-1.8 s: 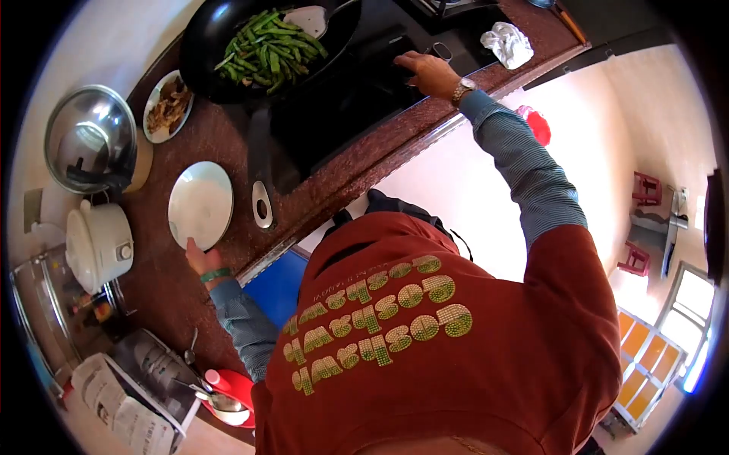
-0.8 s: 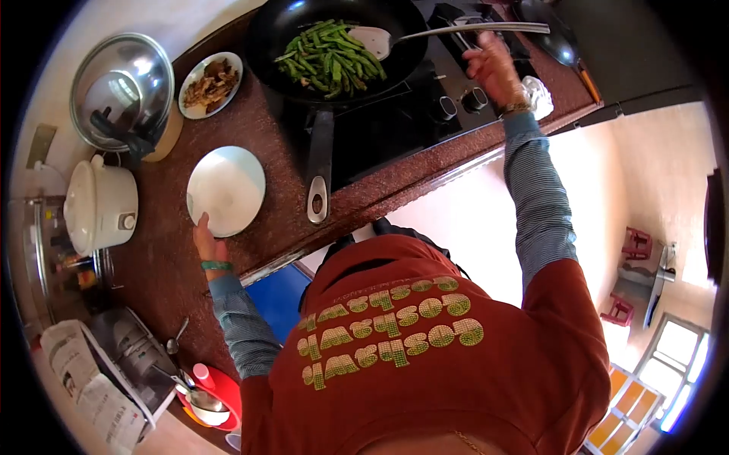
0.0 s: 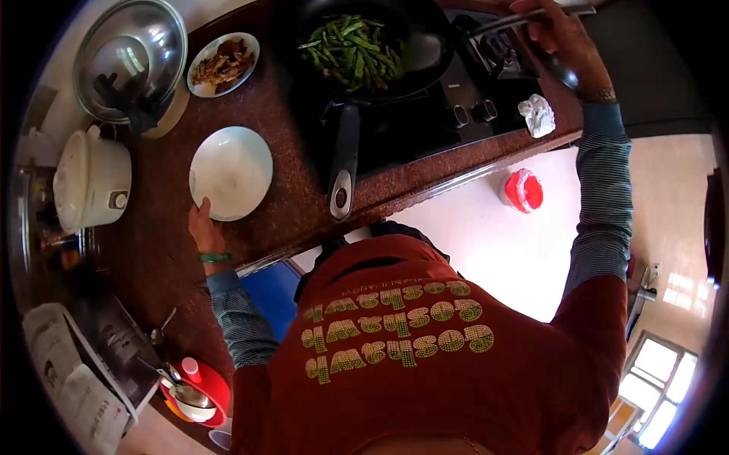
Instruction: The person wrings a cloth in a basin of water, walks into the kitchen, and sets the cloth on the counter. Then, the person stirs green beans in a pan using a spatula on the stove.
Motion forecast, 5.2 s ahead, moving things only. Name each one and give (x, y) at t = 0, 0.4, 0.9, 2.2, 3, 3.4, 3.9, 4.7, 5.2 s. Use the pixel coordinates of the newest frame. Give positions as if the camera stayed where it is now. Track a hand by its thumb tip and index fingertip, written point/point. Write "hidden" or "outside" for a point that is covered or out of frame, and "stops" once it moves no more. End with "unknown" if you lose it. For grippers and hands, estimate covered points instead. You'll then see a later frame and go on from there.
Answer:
metal spatula: (487, 28) (465, 39) (429, 2) (459, 82) stops
cabinet door: hidden hidden hidden hidden (542, 152) (546, 149) (567, 173) (567, 163) (567, 163)
left hand: (203, 198)/(204, 193) (218, 219)/(214, 219) (215, 221)/(211, 220) (453, 188)/(452, 197) (508, 157)/(503, 155) (505, 158)/(502, 155) (514, 151)/(510, 151) (521, 156)/(516, 148) (526, 154)/(516, 150)
right hand: outside/(526, 13) (551, 22)/(524, 25) outside/(505, 0) (548, 157)/(542, 155) (576, 132)/(563, 125) (574, 139)/(563, 138) (584, 184)/(588, 184) (531, 133)/(529, 128) (521, 132)/(519, 128)

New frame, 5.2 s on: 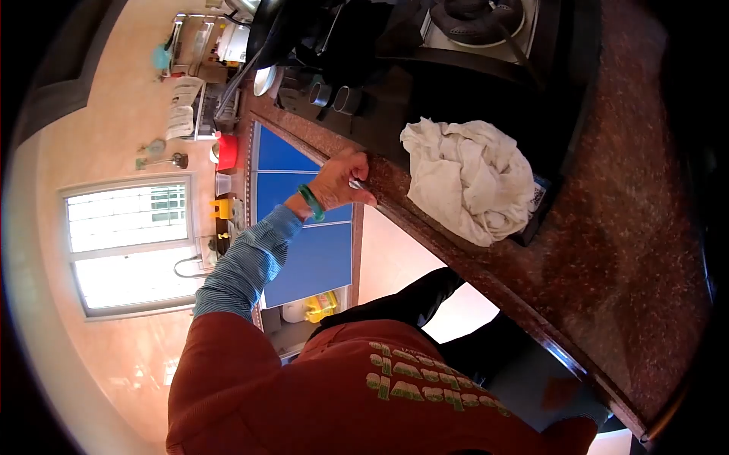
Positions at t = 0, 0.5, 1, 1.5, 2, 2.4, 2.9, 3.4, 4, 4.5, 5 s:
metal spatula: (248, 66) (248, 66) (248, 66) (248, 66) (248, 66) (248, 66) (248, 66) (248, 66) (248, 66) (245, 45) (211, 39)
green beans: (281, 25) (281, 25) (281, 25) (281, 25) (281, 25) (281, 25) (281, 25) (281, 25) (281, 25) (281, 25) (243, 41)
cabinet door: (547, 387) (547, 387) (547, 387) (547, 387) (547, 387) (547, 387) (520, 337) (519, 274) hidden hidden hidden
left hand: (376, 205)/(360, 180) (373, 205)/(360, 178) (377, 205)/(360, 179) (376, 205)/(358, 180) (376, 203)/(357, 178) (348, 214)/(338, 196) (291, 240)/(289, 238) (261, 157)/(259, 155) (248, 100)/(252, 102) (224, 101)/(230, 101) (220, 95)/(229, 95)
right hand: (592, 265)/(601, 259) (593, 267)/(602, 260) (593, 269)/(602, 261) (593, 270)/(602, 262) (597, 270)/(607, 263) (561, 321)/(575, 312) (485, 369)/(502, 382) (524, 299)/(534, 290) (260, 142)/(268, 131) (193, 80)/(209, 71) (165, 72)/(172, 63)

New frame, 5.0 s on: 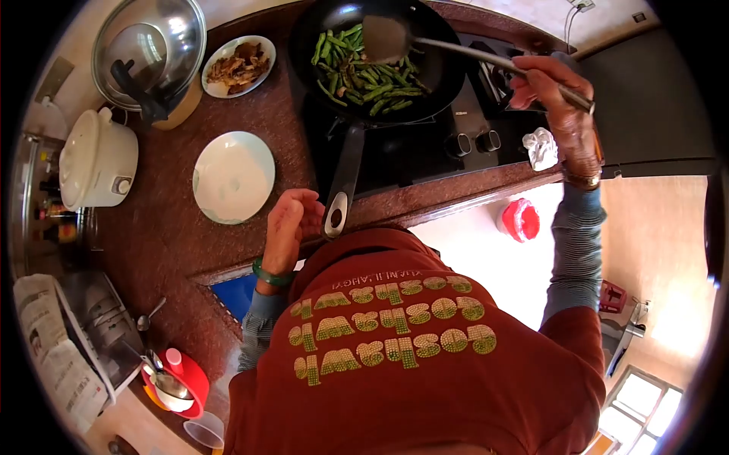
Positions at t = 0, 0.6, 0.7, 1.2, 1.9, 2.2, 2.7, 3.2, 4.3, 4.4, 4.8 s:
metal spatula: (467, 52) (494, 34) (504, 40) (486, 77) (507, 59) (462, 65) (502, 43) (447, 24) (475, 45) (478, 48) (492, 54)
left hand: (297, 199)/(315, 194) (347, 204)/(338, 176) (347, 203)/(337, 176) (332, 206)/(337, 193) (341, 205)/(347, 198) (345, 202)/(351, 200) (345, 204)/(350, 199) (344, 204)/(350, 200) (345, 202)/(351, 199) (340, 202)/(349, 199) (255, 215)/(268, 214)
right hand: (532, 71)/(516, 61) (550, 36)/(532, 33) (552, 31)/(539, 32) (557, 61)/(536, 66) (578, 25)/(555, 44) (544, 18)/(521, 45) (549, 20)/(536, 36) (547, 10)/(525, 21) (535, 58)/(519, 52) (540, 65)/(524, 59) (565, 74)/(547, 68)

